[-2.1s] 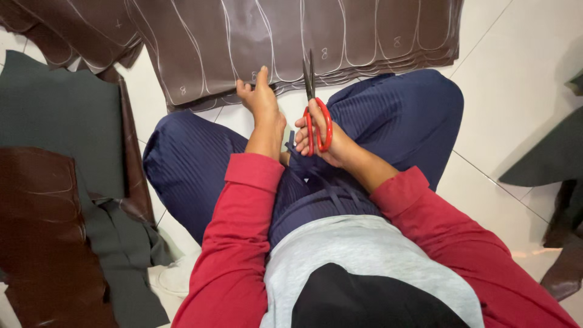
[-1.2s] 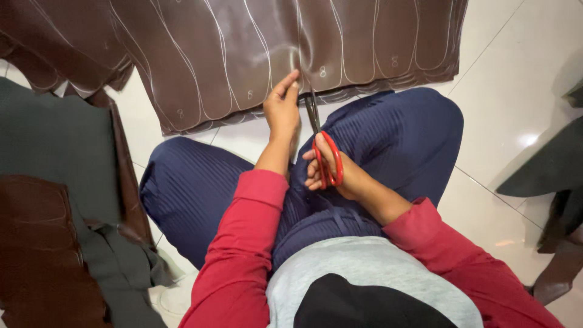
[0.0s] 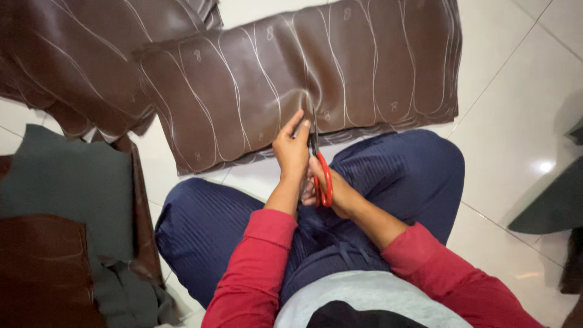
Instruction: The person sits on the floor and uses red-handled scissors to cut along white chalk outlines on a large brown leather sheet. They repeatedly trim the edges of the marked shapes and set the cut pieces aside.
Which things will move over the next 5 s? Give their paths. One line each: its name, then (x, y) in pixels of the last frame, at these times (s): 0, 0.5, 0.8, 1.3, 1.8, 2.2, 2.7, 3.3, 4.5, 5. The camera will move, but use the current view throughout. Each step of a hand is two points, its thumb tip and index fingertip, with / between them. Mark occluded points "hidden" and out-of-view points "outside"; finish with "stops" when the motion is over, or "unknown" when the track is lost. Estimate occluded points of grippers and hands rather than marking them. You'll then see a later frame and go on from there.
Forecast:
red-handled scissors: (317, 158) (320, 163) (320, 164) (321, 167) (320, 148) (321, 148) (320, 149) (320, 134) (318, 115) (317, 96)
chalk-marked brown leather sheet: (282, 77) (283, 85) (284, 86) (285, 89) (281, 88) (278, 88) (279, 89) (276, 91) (273, 93) (269, 92)
right hand: (316, 159)/(308, 176) (318, 165)/(311, 183) (319, 166)/(315, 187) (318, 170)/(318, 192) (320, 149)/(314, 174) (319, 149)/(316, 173) (317, 149)/(315, 174) (319, 134)/(314, 161) (314, 114)/(310, 141) (317, 94)/(312, 124)

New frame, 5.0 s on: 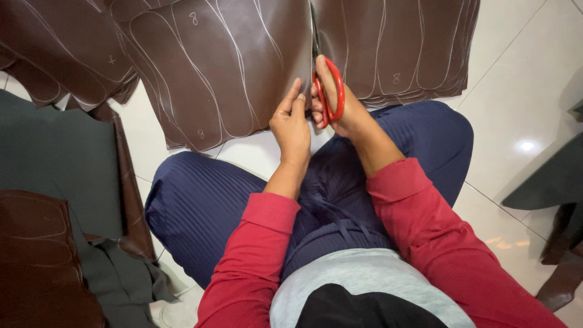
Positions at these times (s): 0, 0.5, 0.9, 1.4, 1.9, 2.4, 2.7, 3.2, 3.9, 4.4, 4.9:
red-handled scissors: (322, 62) (324, 62) (326, 59) (325, 43) (327, 42) (325, 34) (323, 23) (319, 16) (321, 38) outside outside
chalk-marked brown leather sheet: (269, 56) (268, 58) (267, 56) (263, 55) (263, 55) (258, 53) (252, 53) (251, 54) (244, 59) (349, 28) (414, 7)
left hand: (301, 97)/(297, 81) (301, 98)/(298, 82) (299, 96)/(297, 80) (300, 96)/(296, 80) (299, 99)/(297, 82) (299, 98)/(296, 81) (300, 101)/(298, 84) (303, 104)/(302, 86) (302, 104)/(302, 89) (310, 84)/(305, 71) (336, 44)/(305, 30)
right hand: (323, 59)/(315, 94) (325, 59)/(320, 94) (326, 55)/(322, 91) (327, 35)/(324, 76) (327, 36)/(328, 74) (322, 31)/(329, 69) (317, 17)/(325, 58) (315, 10)/(322, 52) (306, 48)/(326, 61) (403, 25)/(430, 9) (455, 18)/(469, 11)

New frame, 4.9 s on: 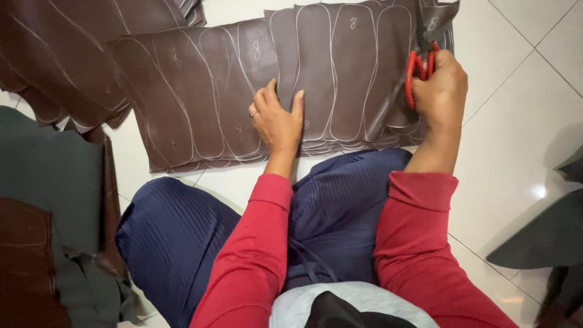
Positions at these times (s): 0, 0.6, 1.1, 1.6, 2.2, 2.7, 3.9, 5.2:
red-handled scissors: (422, 51) (419, 38) (412, 26) (399, 30) (338, 80) (285, 179) (296, 190) (294, 172)
chalk-marked brown leather sheet: (351, 75) (353, 76) (352, 63) (118, 21) (62, 117) stops
chalk-marked brown leather sheet: (219, 98) (219, 98) (219, 98) (219, 98) (225, 110) (230, 143) (227, 176) (192, 191)
left hand: (301, 94)/(273, 80) (293, 94)/(274, 84) (293, 51)/(288, 50) outside (277, 141)/(269, 116) (256, 154)/(268, 136) (250, 154)/(258, 148) (281, 155)/(284, 153)
right hand: (416, 78)/(429, 73) (396, 53)/(423, 60) (391, 50)/(417, 57) (380, 54)/(405, 60) (326, 97)/(342, 100) (291, 179)/(277, 199) (300, 186)/(290, 212) (296, 172)/(289, 198)

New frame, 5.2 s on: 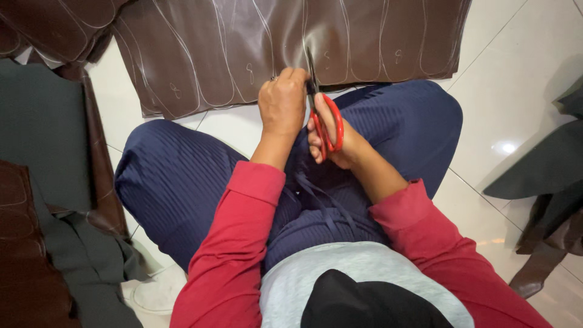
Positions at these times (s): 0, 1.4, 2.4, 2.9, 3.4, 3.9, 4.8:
red-handled scissors: (317, 98) (313, 87) (314, 79) (313, 64) (313, 59) (313, 39) (312, 17)
chalk-marked brown leather sheet: (278, 36) (269, 39) (264, 39) (258, 38) (253, 33) (251, 33) (249, 30)
left hand: (302, 81)/(305, 79) (300, 83)/(301, 61) (297, 82)/(294, 58) (291, 81)/(293, 57) (284, 80)/(284, 52) stops
right hand: (321, 97)/(310, 129) (315, 83)/(311, 116) (314, 77)/(309, 110) (313, 59)/(305, 94) (312, 57)/(306, 91) (311, 33)/(307, 72) (312, 9)/(304, 53)

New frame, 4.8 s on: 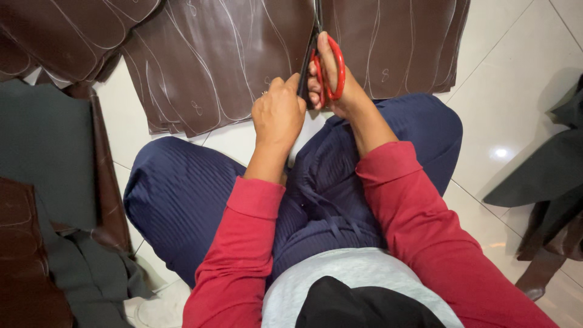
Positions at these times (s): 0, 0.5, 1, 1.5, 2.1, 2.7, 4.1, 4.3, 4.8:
red-handled scissors: (323, 41) (326, 40) (328, 37) (329, 27) (327, 17) (326, 1) outside outside outside
chalk-marked brown leather sheet: (260, 50) (259, 49) (256, 48) (256, 48) (252, 46) (254, 47) (384, 19) (382, 21) outside
left hand: (293, 96)/(295, 74) (290, 97)/(293, 75) (291, 98)/(293, 76) (297, 102)/(303, 67) (300, 103)/(306, 71) (305, 106)/(312, 77) (331, 35)/(306, 12) (332, 42)/(305, 20) outside
right hand: (325, 34)/(315, 73) (326, 34)/(321, 73) (329, 34)/(328, 72) (327, 23)/(333, 62) (324, 13)/(331, 53) outside/(329, 40) outside outside outside

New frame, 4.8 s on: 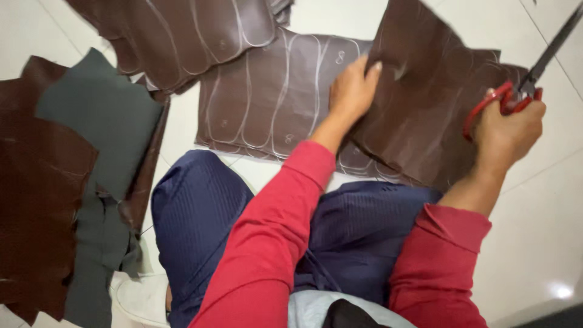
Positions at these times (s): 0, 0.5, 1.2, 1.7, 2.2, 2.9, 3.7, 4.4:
red-handled scissors: (521, 93) (483, 82) (429, 89) (391, 112) (331, 210) (330, 209) (332, 200) (333, 201)
chalk-marked brown leather sheet: (428, 100) (199, 19) (145, 85) stops
chalk-marked brown leather sheet: (296, 96) (296, 96) (353, 93) (330, 111) (310, 136) (294, 148) (300, 151) (296, 155)
left hand: (374, 63)/(365, 58) outside (331, 165)/(338, 119) (332, 157)/(334, 122) (325, 152)/(324, 152) (317, 149)/(302, 138) (329, 159)/(328, 146) (330, 162)/(330, 145)
right hand: (490, 98)/(518, 105) (453, 94)/(480, 103) (412, 103)/(437, 106) (375, 117)/(380, 124) (345, 206)/(311, 227) (338, 205)/(310, 228) (334, 195)/(316, 221) (334, 197)/(324, 222)

